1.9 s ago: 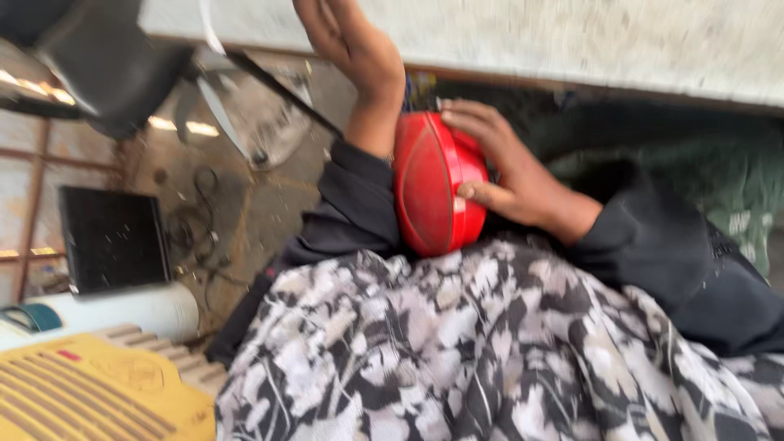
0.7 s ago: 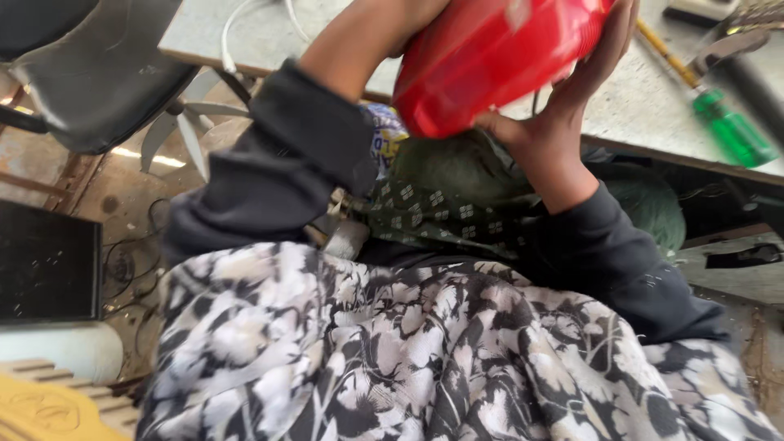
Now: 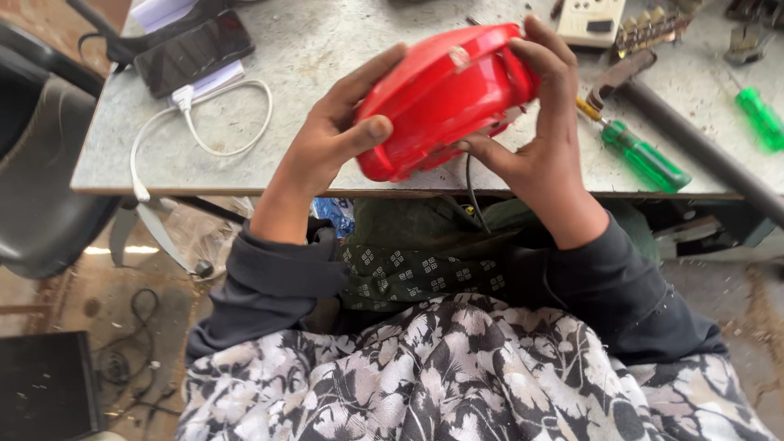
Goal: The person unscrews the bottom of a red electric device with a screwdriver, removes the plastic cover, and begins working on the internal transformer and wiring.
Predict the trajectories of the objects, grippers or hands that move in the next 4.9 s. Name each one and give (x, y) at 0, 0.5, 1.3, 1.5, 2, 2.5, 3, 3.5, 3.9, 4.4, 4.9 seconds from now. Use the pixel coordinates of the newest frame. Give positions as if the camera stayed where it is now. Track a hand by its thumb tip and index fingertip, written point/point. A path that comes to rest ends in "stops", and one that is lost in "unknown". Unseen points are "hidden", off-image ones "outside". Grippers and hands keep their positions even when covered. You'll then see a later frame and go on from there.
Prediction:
red domed plastic cover: (423, 67) (408, 43) (446, 56) (449, 64) (469, 83) (473, 52) (477, 101) (479, 88) (483, 88) (489, 81) (505, 95)
red device base with transformer: (453, 110) (440, 99) (449, 114) (463, 122) (483, 143) (481, 108) (488, 166) (482, 150) (492, 148) (495, 146) (520, 155)
left hand: (382, 127)/(392, 57) (332, 71)/(361, 43) (377, 88)/(395, 58) (416, 125)/(413, 69) (413, 185)/(419, 105) (399, 115)/(400, 77) (407, 144)/(405, 79) (419, 136)/(402, 73) (439, 131)/(380, 43) (444, 134)/(388, 44) (456, 171)/(433, 75)
right hand: (457, 141)/(526, 50) (458, 126)/(529, 40) (428, 150)/(454, 84) (414, 193)/(469, 82) (443, 187)/(481, 94) (468, 155)/(481, 101) (454, 215)/(434, 196) (529, 149)/(569, 72) (570, 113)/(575, 72) (580, 109)/(581, 67) (614, 93)/(622, 40)

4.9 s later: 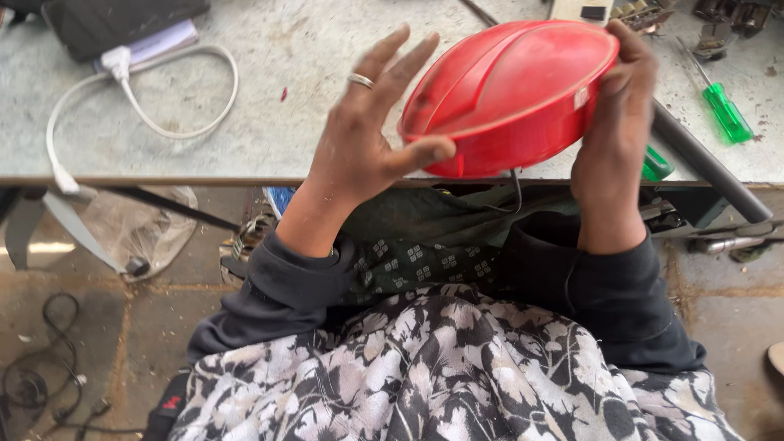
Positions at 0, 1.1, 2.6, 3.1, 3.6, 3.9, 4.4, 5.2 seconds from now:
red domed plastic cover: (505, 81) (499, 70) (486, 83) (483, 78) (484, 73) (483, 74) (467, 42) (508, 33)
red device base with transformer: (517, 145) (519, 125) (522, 126) (516, 128) (520, 118) (523, 117) (503, 78) (515, 85)
left hand: (456, 161)/(429, 54) (440, 174)/(447, 76) (422, 145)/(445, 45) (433, 157)/(432, 44) (444, 149)/(433, 40) (448, 161)/(438, 34) (451, 129)/(436, 30) (459, 69)/(505, 10)
right hand: (615, 85)/(612, 32) (454, 183)/(557, 54) (481, 187)/(579, 69) (579, 34)/(590, 21) (579, 18)/(581, 5) (586, 13)/(593, 9) (452, 135)/(554, 11) (448, 135)/(579, 23)

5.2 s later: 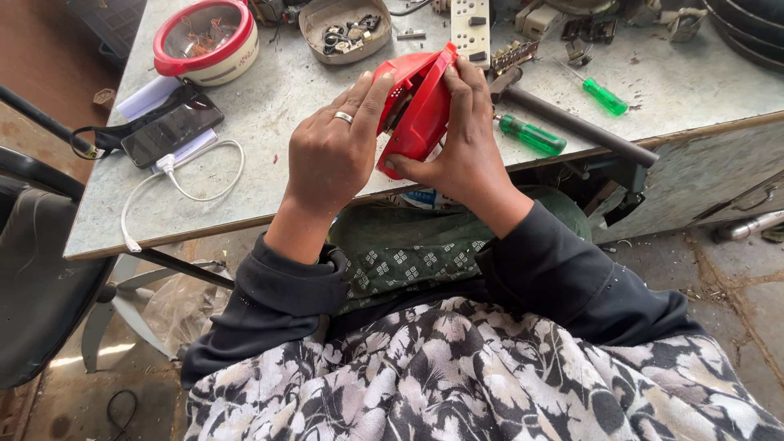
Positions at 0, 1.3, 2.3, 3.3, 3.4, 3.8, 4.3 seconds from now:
red domed plastic cover: (392, 83) (476, 99) (397, 173) (358, 111) (352, 102) (375, 206) (425, 175)
red device base with transformer: (425, 116) (482, 155) (458, 140) (389, 163) (390, 163) (384, 129) (384, 129)
left hand: (373, 112)/(381, 71) (480, 109)/(489, 86) (319, 135)/(346, 155) unknown
right hand: (393, 163)/(447, 68) (487, 139)/(514, 57) (461, 191)/(459, 93) (394, 95)/(389, 94) (394, 98)/(388, 94) (436, 147)/(425, 121) (493, 188)/(507, 127)

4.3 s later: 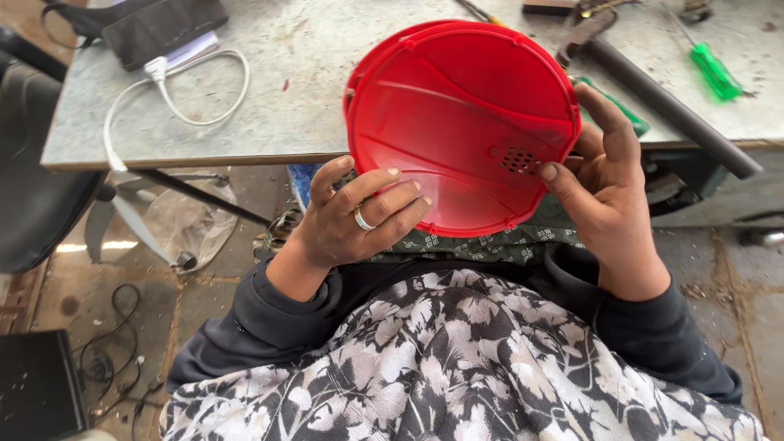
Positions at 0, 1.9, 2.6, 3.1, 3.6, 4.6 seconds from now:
red domed plastic cover: (463, 131) hidden hidden (743, 41) stops
red device base with transformer: (428, 68) (428, 68) (433, 90) (436, 104) (431, 102) (398, 84)
left hand: (416, 204)/(425, 206) (339, 184)/(320, 149) (419, 142)/(407, 136) (436, 160)/(424, 155) (441, 205)/(418, 138) (349, 130)/(348, 123)

